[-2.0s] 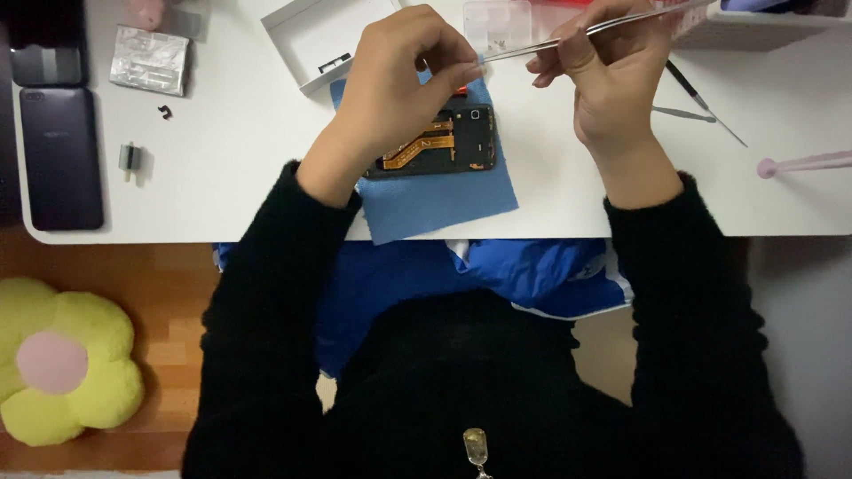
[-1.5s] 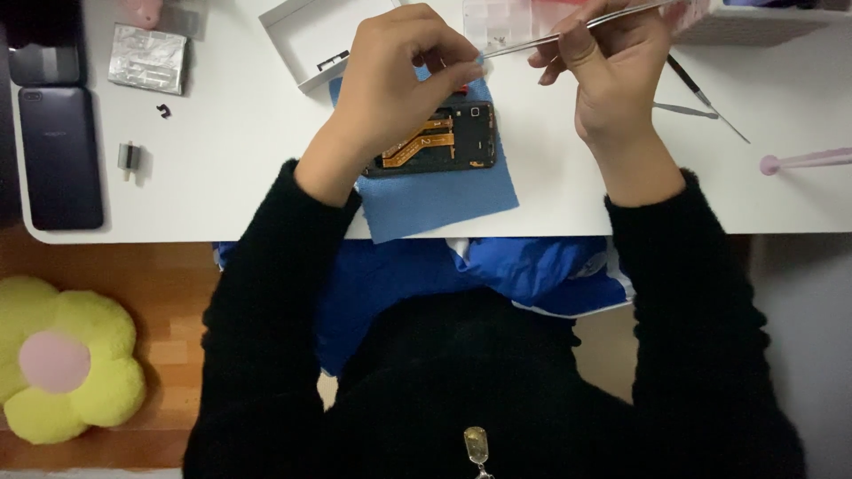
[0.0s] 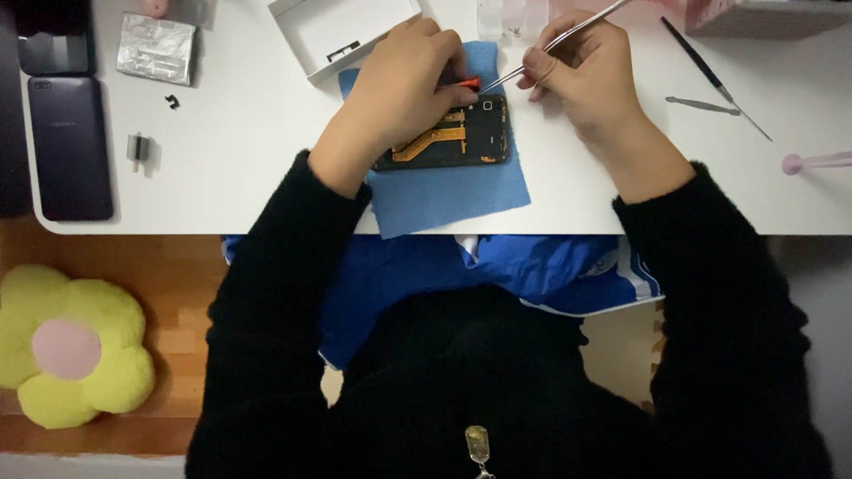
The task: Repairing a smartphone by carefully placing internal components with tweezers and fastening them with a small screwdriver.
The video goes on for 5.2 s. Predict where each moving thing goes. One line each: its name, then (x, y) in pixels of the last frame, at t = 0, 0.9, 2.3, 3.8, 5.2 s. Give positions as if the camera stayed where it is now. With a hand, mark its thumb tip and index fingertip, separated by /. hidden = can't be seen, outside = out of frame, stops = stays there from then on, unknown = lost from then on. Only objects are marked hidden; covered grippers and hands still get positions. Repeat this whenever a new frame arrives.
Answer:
silver metal tweezers: (555, 43) (613, 103) (617, 95) stops
small red screwdriver: (461, 84) (464, 86) (471, 53) (478, 58) (479, 72)
left hand: (475, 97)/(454, 76) (466, 84)/(450, 81) (474, 27)/(477, 7) (497, 59)/(470, 58) (500, 91)/(486, 64)
right hand: (520, 55)/(537, 49) (586, 121)/(631, 130) (468, 9)/outside (484, 18)/(474, 4) (480, 43)/(469, 24)

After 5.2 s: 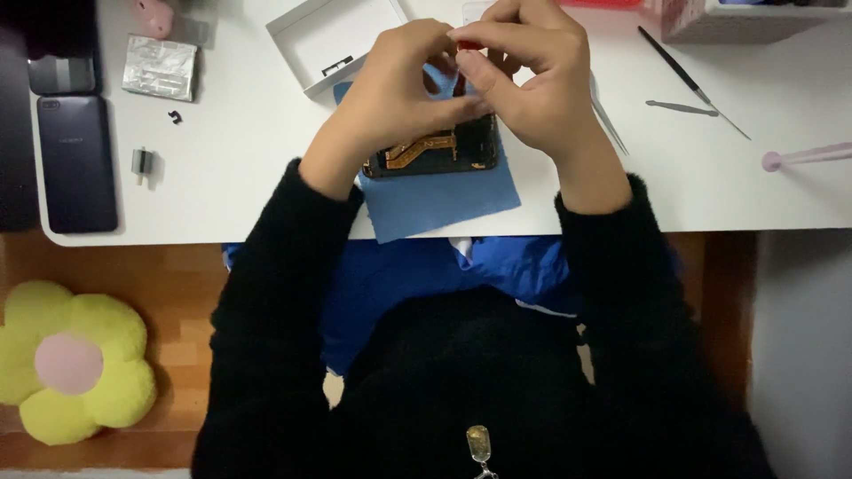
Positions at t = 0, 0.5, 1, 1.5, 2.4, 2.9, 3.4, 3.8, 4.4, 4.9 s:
silver metal tweezers: (595, 101) (595, 101) (595, 101) (590, 80) (562, 70) (532, 26) (570, 37) (593, 16) (580, 23) (575, 28)
small red screwdriver: (462, 80) (466, 75) (463, 76) (444, 62) hidden hidden (430, 87) stops
left hand: (485, 98)/(471, 73) (479, 87)/(457, 85) (476, 85)/(463, 92) (437, 70)/(438, 66) (487, 101)/(478, 88) (487, 84)/(492, 87) (466, 45)/(478, 40) (434, 17)/(442, 7) (439, 22)/(444, 18) (443, 26)/(447, 21)
right hand: (464, 53)/(452, 36) (464, 51)/(452, 34) (467, 50)/(454, 32) (559, 79)/(590, 79) (559, 72)/(570, 94) (526, 20)/(532, 17) (536, 43)/(528, 32) (562, 7)/(563, 9) (546, 21)/(550, 22) (539, 25)/(543, 30)

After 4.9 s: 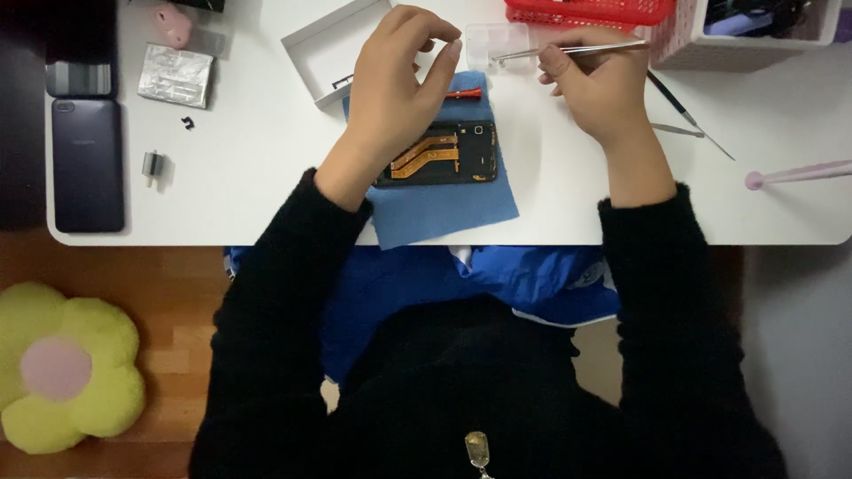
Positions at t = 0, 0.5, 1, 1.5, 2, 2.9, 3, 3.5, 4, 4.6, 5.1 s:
silver metal tweezers: (572, 52) (581, 48) (548, 83) (538, 117) (534, 123) (541, 117) (569, 98) (579, 114) (555, 78) stops
small red screwdriver: (454, 94) (454, 94) (454, 94) (454, 94) (454, 94) (454, 94) (454, 94) (451, 94) (457, 79) (473, 160) (472, 153)
left hand: (453, 46)/(456, 41) (450, 54)/(458, 43) (441, 75)/(452, 65) (440, 73)/(449, 64) (436, 73)/(449, 67) (465, 185)/(449, 140) (466, 185)/(448, 140) (446, 103)/(445, 84) (440, 79)/(446, 75) (486, 157)/(475, 125) (487, 151)/(473, 118)
right hand: (539, 48)/(543, 52) (551, 42)/(551, 49) (521, 84)/(518, 94) (516, 123)/(514, 131) (508, 133)/(509, 141) (517, 124)/(517, 132) (551, 92)/(546, 110) (571, 103)/(604, 130) (536, 72)/(540, 76) (476, 108)/(476, 108) (480, 105)/(483, 106)

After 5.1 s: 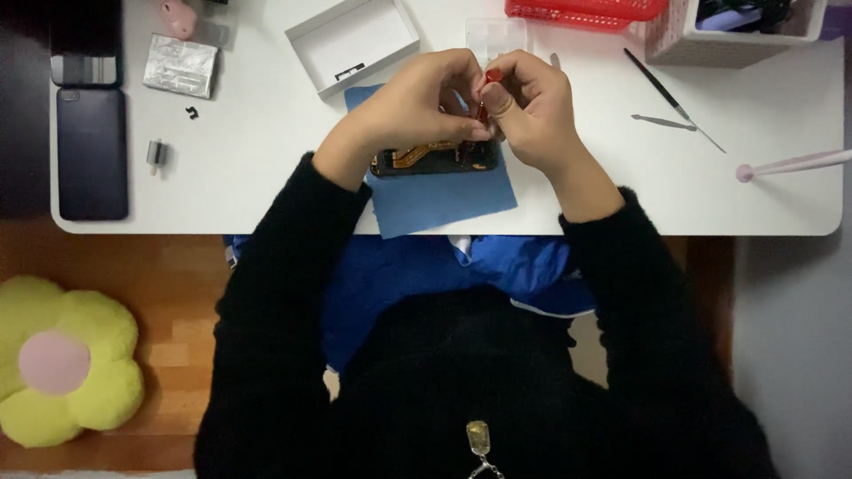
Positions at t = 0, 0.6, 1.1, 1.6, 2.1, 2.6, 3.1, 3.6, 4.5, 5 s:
small red screwdriver: (483, 109) (486, 108) (484, 108) (479, 112) (480, 108) (484, 110) (482, 110) (486, 107) (520, 97) (522, 95)
left hand: (489, 136)/(476, 103) (490, 134)/(479, 104) (490, 136)/(477, 105) (471, 156)/(465, 107) (460, 165)/(450, 122) (454, 161)/(449, 121) (459, 158)/(452, 126) (455, 156)/(456, 126) (502, 161)/(475, 148) (495, 155)/(478, 155)
right hand: (482, 90)/(485, 92) (485, 91)/(483, 90) (481, 91)/(479, 91) (479, 95)/(480, 94) (489, 91)/(489, 91) (487, 92)/(488, 91) (482, 98)/(484, 95) (484, 108)/(483, 100) (481, 125)/(472, 112) (482, 129)/(474, 113)

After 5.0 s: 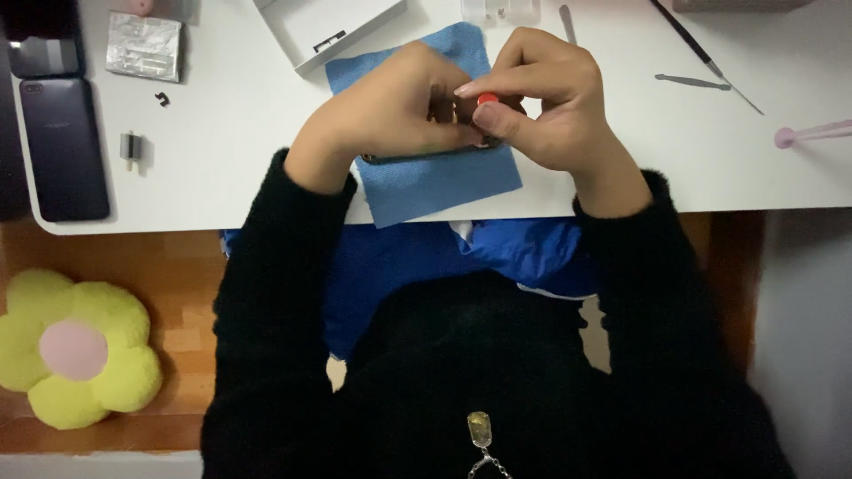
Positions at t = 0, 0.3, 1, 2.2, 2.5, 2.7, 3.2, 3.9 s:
small red screwdriver: (483, 110) (486, 108) (475, 110) (479, 102) (479, 100) (480, 99) (480, 116) (689, 111)
left hand: (490, 138)/(471, 139) (491, 148)/(465, 132) (497, 159)/(473, 118) (491, 149)/(465, 119) (487, 144)/(464, 125) (488, 145)/(476, 127) (490, 143)/(481, 125) (420, 159)/(407, 89)
right hand: (473, 110)/(464, 91) (475, 107)/(464, 88) (473, 106)/(460, 81) (477, 101)/(461, 74) (478, 99)/(463, 74) (479, 98)/(463, 76) (483, 86)/(471, 78) (653, 1)/(638, 8)

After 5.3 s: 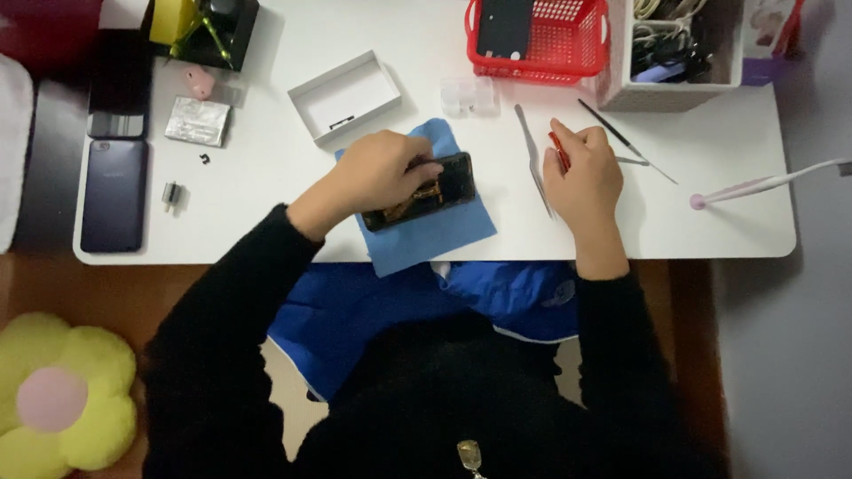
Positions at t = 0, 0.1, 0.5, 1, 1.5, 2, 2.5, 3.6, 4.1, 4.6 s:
silver metal tweezers: (532, 157) (532, 157) (532, 157) (532, 157) (527, 153) (570, 102) (540, 73) (516, 90) (540, 114) (544, 134)
small red screwdriver: (563, 158) (563, 159) (565, 160) (564, 164) (490, 183) stops
opened black smartphone with orange ribbon cables: (419, 190) (423, 186) (413, 181) (405, 192) (415, 198) (433, 201) stops
left hand: (434, 164)/(424, 164) (430, 154)/(424, 153) (401, 198)/(352, 137) (414, 219)/(340, 152) (406, 236)/(373, 170) (432, 238)/(395, 169) (438, 193)/(423, 141) (441, 107)/(448, 92) (444, 125)/(445, 112) (453, 193)/(448, 171)
right hand: (552, 153)/(554, 126) (552, 152)/(554, 126) (552, 151)/(555, 125) (550, 143)/(559, 130) (525, 153)/(543, 167) (564, 115)/(565, 101) (520, 71)/(522, 73) (482, 87)/(490, 89) (514, 115)/(516, 117) (522, 136)/(526, 135)

